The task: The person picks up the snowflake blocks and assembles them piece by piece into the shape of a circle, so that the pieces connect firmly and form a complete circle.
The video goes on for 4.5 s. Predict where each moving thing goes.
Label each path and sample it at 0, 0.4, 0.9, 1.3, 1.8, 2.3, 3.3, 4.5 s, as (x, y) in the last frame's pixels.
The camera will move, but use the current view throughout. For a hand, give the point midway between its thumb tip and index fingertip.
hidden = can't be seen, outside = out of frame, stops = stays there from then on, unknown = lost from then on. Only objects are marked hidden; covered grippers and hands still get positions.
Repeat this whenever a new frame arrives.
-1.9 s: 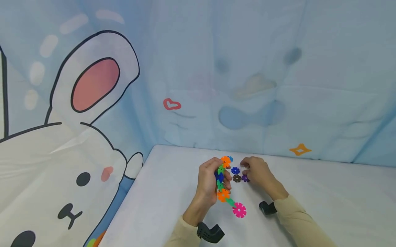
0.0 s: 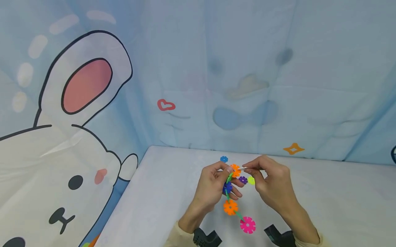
multicolored snowflake block chain: (229, 198) (224, 195) (209, 188) (211, 193) (213, 193) (214, 194) (216, 198) (218, 199)
white snowflake block: (242, 168) (239, 166) (222, 160) (225, 164) (228, 165) (230, 165) (234, 168) (235, 175)
light blue snowflake block: (224, 159) (224, 159) (224, 159) (224, 159) (231, 161) (238, 163) (245, 168) (242, 174)
left hand: (244, 169) (240, 167) (222, 160) (226, 164) (229, 165) (231, 164) (236, 167) (237, 171)
right hand: (256, 167) (251, 166) (243, 160) (232, 160) (235, 166) (248, 159) (256, 165) (254, 172)

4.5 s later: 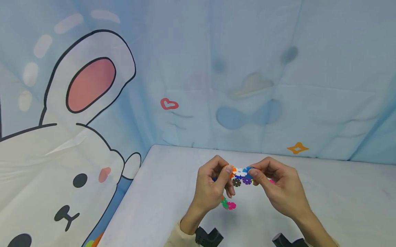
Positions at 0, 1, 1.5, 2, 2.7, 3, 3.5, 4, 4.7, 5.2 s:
multicolored snowflake block chain: (223, 198) (208, 190) (212, 190) (214, 190) (219, 192) (222, 194) (223, 196) (221, 196) (220, 195) (219, 193)
white snowflake block: (239, 173) (219, 162) (219, 165) (220, 165) hidden hidden hidden hidden hidden hidden
light blue snowflake block: (247, 172) (226, 159) (224, 160) (226, 160) (231, 161) (235, 164) (237, 167) (234, 167) (233, 165) (230, 163)
brown snowflake block: (236, 182) (236, 182) (236, 186) (235, 187) (241, 164) (242, 167) (241, 169) (241, 168) (241, 166) (238, 164)
dark blue snowflake block: (239, 178) (239, 178) (239, 178) (239, 178) (239, 178) (239, 178) (239, 178) (239, 178) (248, 188) (253, 163)
left hand: (241, 169) (227, 155) (227, 160) (232, 159) (238, 160) (241, 163) (244, 166) (241, 166) (241, 165) (238, 163)
right hand: (259, 170) (246, 181) (245, 184) (247, 186) (255, 165) (254, 169) (254, 172) (257, 171) (256, 187) (263, 161)

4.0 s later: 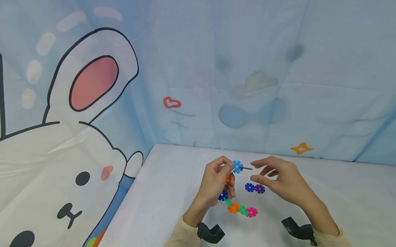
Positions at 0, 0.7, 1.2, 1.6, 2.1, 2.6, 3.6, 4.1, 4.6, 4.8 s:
multicolored snowflake block chain: (223, 196) (223, 195) (221, 193) (221, 193) (221, 192) (222, 193) (229, 196) (228, 205) stops
light blue snowflake block: (237, 167) (236, 165) (233, 163) (233, 162) (233, 162) (234, 163) (237, 167) (234, 174) (230, 174) (228, 175)
brown snowflake block: (247, 168) (246, 166) (243, 163) (244, 163) (243, 163) (244, 164) (246, 168) (243, 173) (237, 169) (234, 169)
dark blue snowflake block: (249, 187) (251, 188) (257, 163) (256, 162) (254, 165) (253, 167) (254, 169) (251, 171) (245, 166) (241, 165)
right hand: (260, 171) (258, 187) (266, 161) (268, 161) (266, 162) (266, 163) (266, 165) (262, 165) (269, 162) (266, 180)

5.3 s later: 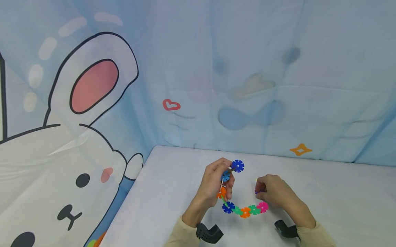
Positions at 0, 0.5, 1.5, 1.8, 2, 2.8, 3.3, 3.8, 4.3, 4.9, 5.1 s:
purple snowflake block: (259, 191) (260, 194) (250, 167) (251, 169) (251, 170) (248, 167) (250, 168) (247, 166) stops
neon yellow snowflake block: (260, 182) (260, 182) (260, 182) (260, 182) (260, 182) (260, 182) (262, 183) (261, 180) (261, 166) stops
right hand: (265, 192) (268, 191) (261, 167) (261, 170) (263, 170) (275, 171) (269, 183) (269, 181) (272, 163) (270, 165) (269, 165)

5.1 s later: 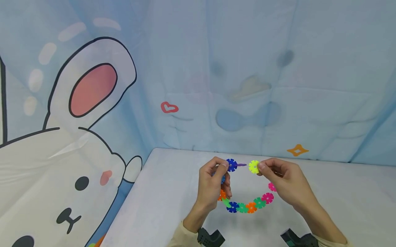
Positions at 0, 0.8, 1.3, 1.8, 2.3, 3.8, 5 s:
multicolored snowflake block chain: (233, 207) (233, 206) (233, 204) (237, 207) (247, 216) (248, 212) (249, 207)
light blue snowflake block: (223, 179) (217, 179) (218, 181) (221, 183) hidden (226, 196) (225, 195)
dark blue snowflake block: (231, 165) (234, 168) (236, 170) (237, 172) (233, 176) (228, 181) (225, 180)
purple snowflake block: (241, 165) (245, 166) (245, 169) (246, 172) (241, 174) hidden hidden
neon yellow snowflake block: (254, 167) (255, 166) (256, 168) (255, 171) (250, 171) (238, 167) (233, 164)
pink snowflake block: (272, 187) (272, 187) (272, 187) (272, 187) hidden (274, 186) (253, 163)
left hand: (239, 166) (242, 170) (243, 172) (245, 173) (246, 172) (245, 168) (240, 167)
right hand: (266, 166) (268, 164) (269, 167) (268, 170) (263, 168) (282, 185) (264, 164)

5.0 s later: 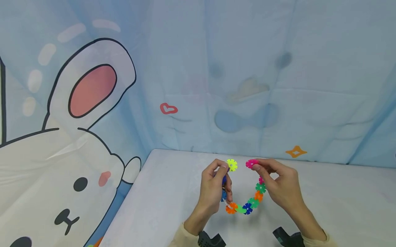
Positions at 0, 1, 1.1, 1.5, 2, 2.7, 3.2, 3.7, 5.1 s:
multicolored snowflake block chain: (247, 208) (248, 212) (249, 214) (250, 208) (247, 201) (251, 208) (253, 212) (256, 212) (258, 213)
white snowflake block: (226, 203) (228, 204) (228, 204) (228, 204) (223, 199) (224, 208) (224, 213) (226, 215) (228, 214)
light blue snowflake block: (223, 196) (227, 199) (227, 200) (226, 197) (219, 193) (219, 200) (220, 205) hidden (222, 205)
dark blue snowflake block: (224, 180) (225, 182) (227, 183) (224, 182) (218, 178) (218, 185) (211, 190) (213, 192) (217, 189)
neon yellow snowflake block: (231, 165) (237, 169) (238, 171) (234, 168) (224, 162) (230, 170) (233, 180) (236, 182) (232, 176)
pink snowflake block: (252, 164) (247, 171) (247, 173) (244, 169) (233, 161) (243, 172) (247, 182) (249, 183) (245, 178)
left hand: (239, 167) (245, 171) (245, 171) (241, 169) (232, 164) (236, 172) (238, 180) (242, 182) (239, 178)
right hand: (262, 164) (257, 171) (259, 172) (258, 167) (270, 165) (269, 176) (272, 184) (274, 185) (274, 181)

